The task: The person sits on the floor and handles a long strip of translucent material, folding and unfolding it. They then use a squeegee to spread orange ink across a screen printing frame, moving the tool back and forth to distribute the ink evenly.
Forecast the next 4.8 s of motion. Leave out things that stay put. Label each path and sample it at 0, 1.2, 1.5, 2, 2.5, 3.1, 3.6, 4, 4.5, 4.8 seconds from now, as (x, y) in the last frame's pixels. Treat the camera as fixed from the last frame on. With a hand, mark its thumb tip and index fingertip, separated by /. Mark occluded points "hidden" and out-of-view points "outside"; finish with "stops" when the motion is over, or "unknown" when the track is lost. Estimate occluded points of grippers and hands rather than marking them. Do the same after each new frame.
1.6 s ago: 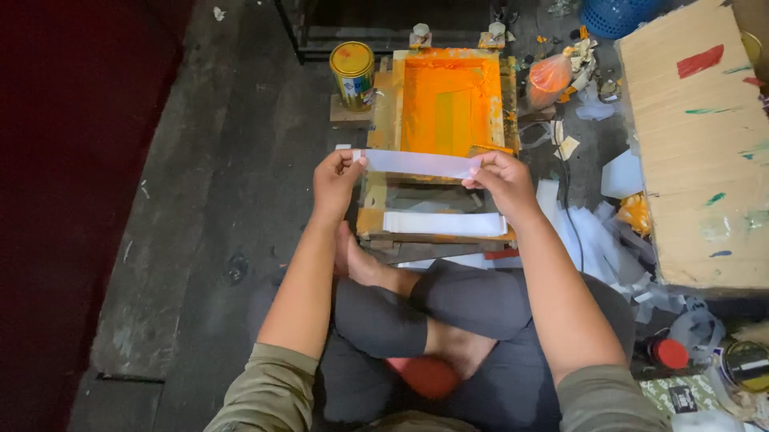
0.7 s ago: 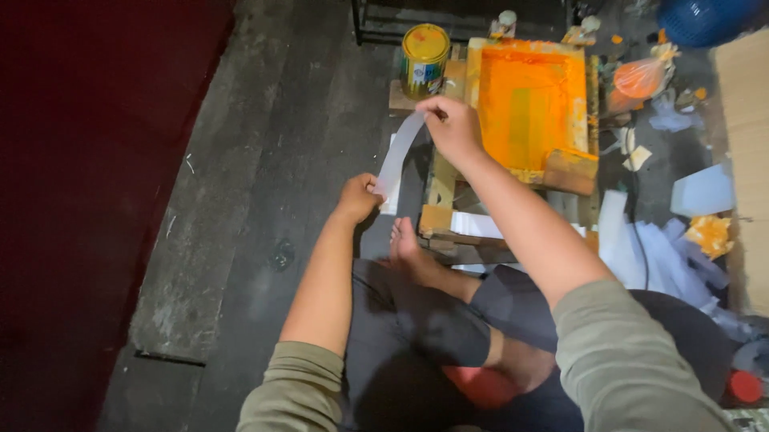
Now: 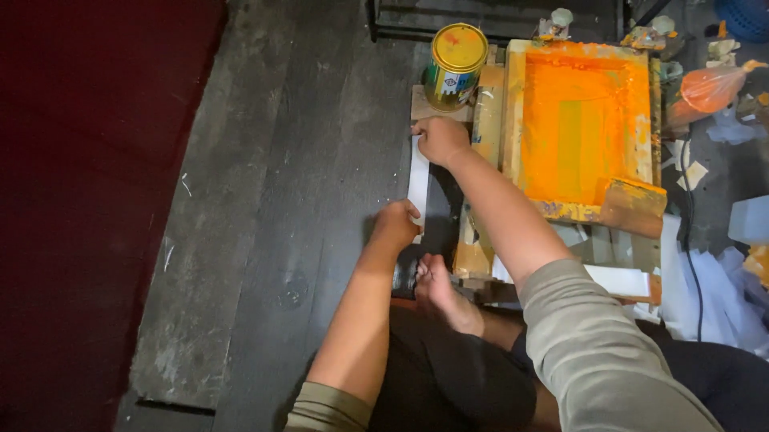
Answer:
right hand: (422, 136)/(414, 133) (426, 159)/(430, 148) (423, 163)/(424, 145) (424, 162)/(423, 147) (419, 163)/(418, 145) (413, 169)/(408, 150) stops

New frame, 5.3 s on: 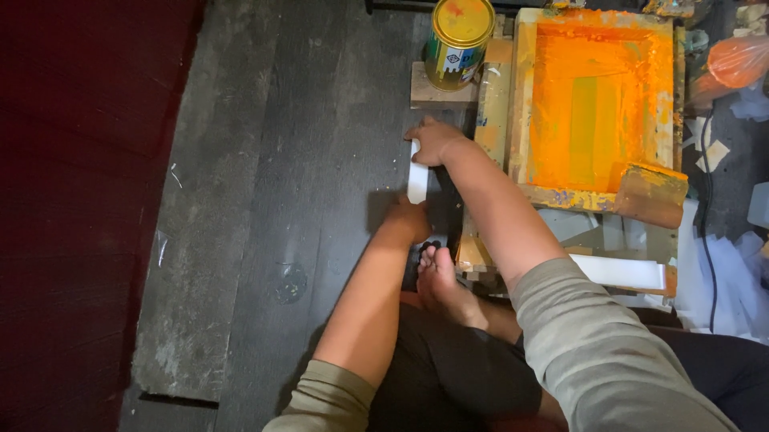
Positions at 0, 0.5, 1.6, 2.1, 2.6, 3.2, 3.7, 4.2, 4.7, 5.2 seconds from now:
stack of white plastic strips: (595, 270) (595, 270) (595, 270) (585, 275) (579, 273) (586, 276) (590, 276) (602, 279) stops
left hand: (427, 226)/(426, 206) (426, 223)/(429, 201) (600, 311)/(601, 244) (574, 302)/(574, 263) (563, 292)/(566, 265) (567, 291)/(569, 268) (566, 289)/(571, 266) (577, 299)/(584, 263) (574, 293)/(582, 267) (586, 296)/(589, 264)
right hand: (409, 158)/(406, 139) (410, 152)/(407, 126) (679, 303)/(679, 258) (632, 306)/(625, 257) (634, 298)/(617, 270) (639, 299)/(624, 275) (638, 303)/(626, 270) (650, 305)/(638, 271) stops

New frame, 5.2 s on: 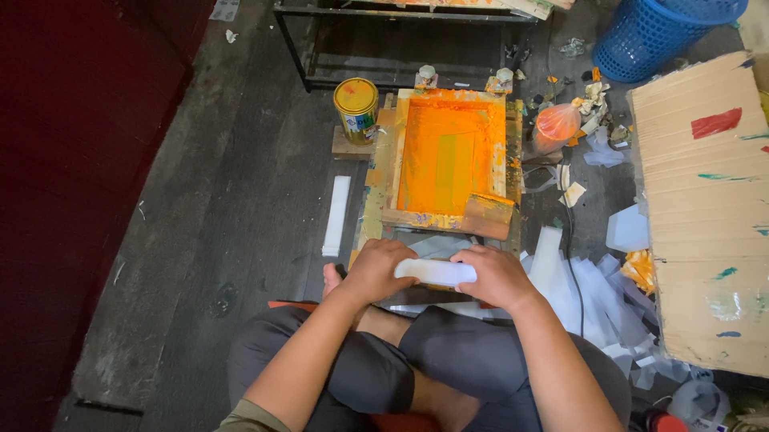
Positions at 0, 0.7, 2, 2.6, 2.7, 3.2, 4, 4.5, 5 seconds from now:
translucent white plastic strip: hidden (435, 255) (471, 249) (471, 253) (476, 249) (432, 228) (417, 228) (400, 254) (397, 238)
left hand: (415, 282)/(417, 258) (407, 262)/(407, 233) (410, 239)/(407, 225) (427, 252)/(420, 227) (419, 245)/(412, 221) (378, 219)/(369, 202) (364, 220)/(391, 205) (430, 257)/(432, 265) (412, 235)/(412, 244)
right hand: (460, 287)/(455, 264) (463, 273)/(456, 249) (441, 249)/(434, 255) (444, 249)/(434, 237) (454, 246)/(446, 233) (489, 231)/(484, 217) (476, 236)/(473, 221) (434, 260)/(425, 246) (463, 244)/(458, 232)

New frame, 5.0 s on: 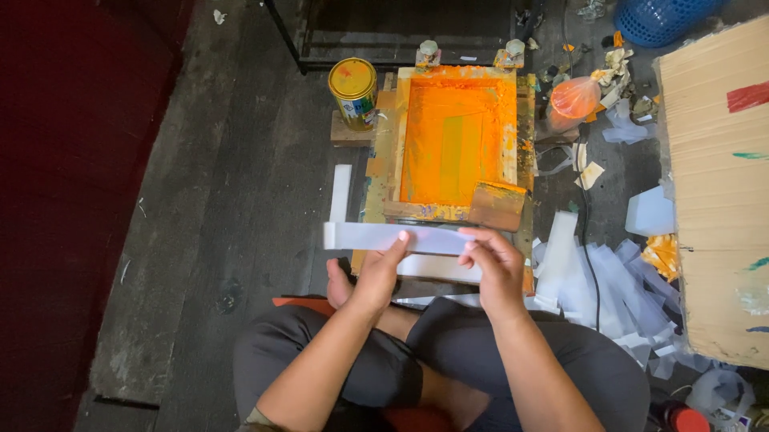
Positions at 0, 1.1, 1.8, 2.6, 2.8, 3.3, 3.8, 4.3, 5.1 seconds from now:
translucent white plastic strip: (398, 238) (432, 221) (445, 220) (447, 227) (453, 225) (481, 260) (491, 270) (491, 264) (452, 248)
left hand: (413, 235)/(415, 242) (370, 223)/(376, 214) (372, 230)/(381, 207) (385, 225)/(383, 210) (384, 224)/(382, 210) (417, 244)/(417, 224) (441, 281)/(448, 251) (432, 266)/(435, 245) (387, 225)/(381, 210)
right hand: (469, 243)/(463, 229) (504, 235)/(502, 223) (499, 230)/(507, 223) (510, 240)/(509, 202) (523, 243)/(514, 197) (465, 251)/(461, 221) (447, 258)/(443, 240) (447, 257)/(444, 241) (457, 253)/(456, 231)

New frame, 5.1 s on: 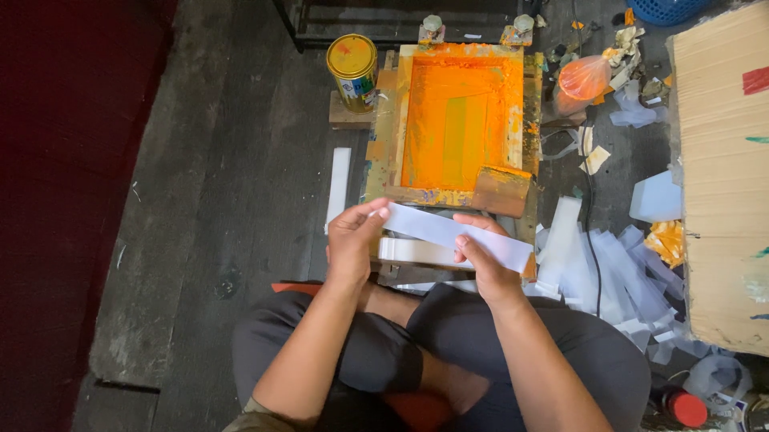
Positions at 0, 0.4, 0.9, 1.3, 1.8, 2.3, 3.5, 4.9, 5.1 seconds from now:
translucent white plastic strip: (454, 234) (418, 222) (406, 213) (401, 215) (377, 245) (380, 234) (423, 213) (430, 209) (430, 210)
left hand: (387, 210)/(381, 195) (355, 198)/(348, 188) (343, 196)/(334, 187) (341, 199)/(332, 176) (441, 239)/(447, 231) (403, 217)/(393, 227) (356, 196)/(372, 196) (369, 199)/(362, 198) (371, 201)/(365, 200)
right hand: (459, 240)/(458, 217) (461, 237)/(460, 216) (465, 228)/(462, 206) (469, 226)/(462, 209) (435, 247)/(432, 230) (448, 238)/(445, 221) (495, 220)/(495, 211) (501, 219)/(499, 209) (501, 221)/(500, 212)

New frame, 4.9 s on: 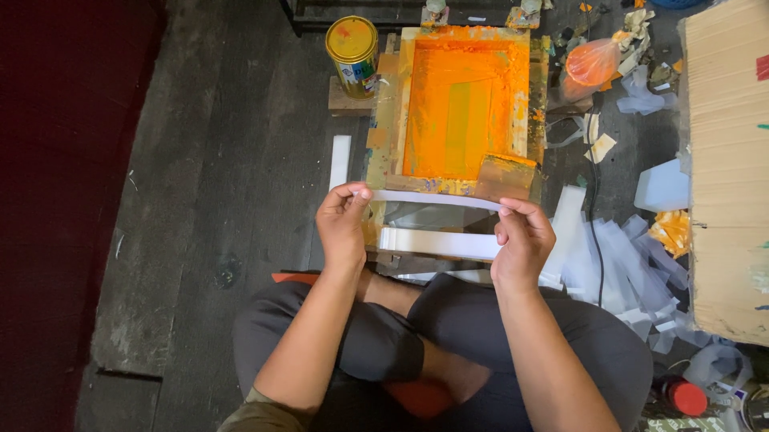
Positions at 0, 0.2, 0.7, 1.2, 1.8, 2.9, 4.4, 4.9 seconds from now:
translucent white plastic strip: (433, 198) (432, 200) (442, 191) (447, 201) (487, 236) (437, 218) (391, 210) (411, 201)
left hand: (370, 188)/(362, 187) (371, 190)/(365, 189) (370, 188)/(369, 188) (378, 196)/(361, 176) (414, 215)/(406, 201) (369, 196)/(359, 186) (418, 195)/(407, 195) (355, 179)/(367, 173)
right hand: (505, 209)/(503, 198) (505, 211)/(504, 202) (513, 214)/(509, 207) (503, 210)/(529, 188) (456, 234)/(455, 206) (465, 223)/(461, 207) (461, 219)/(455, 206) (480, 210)/(476, 197)

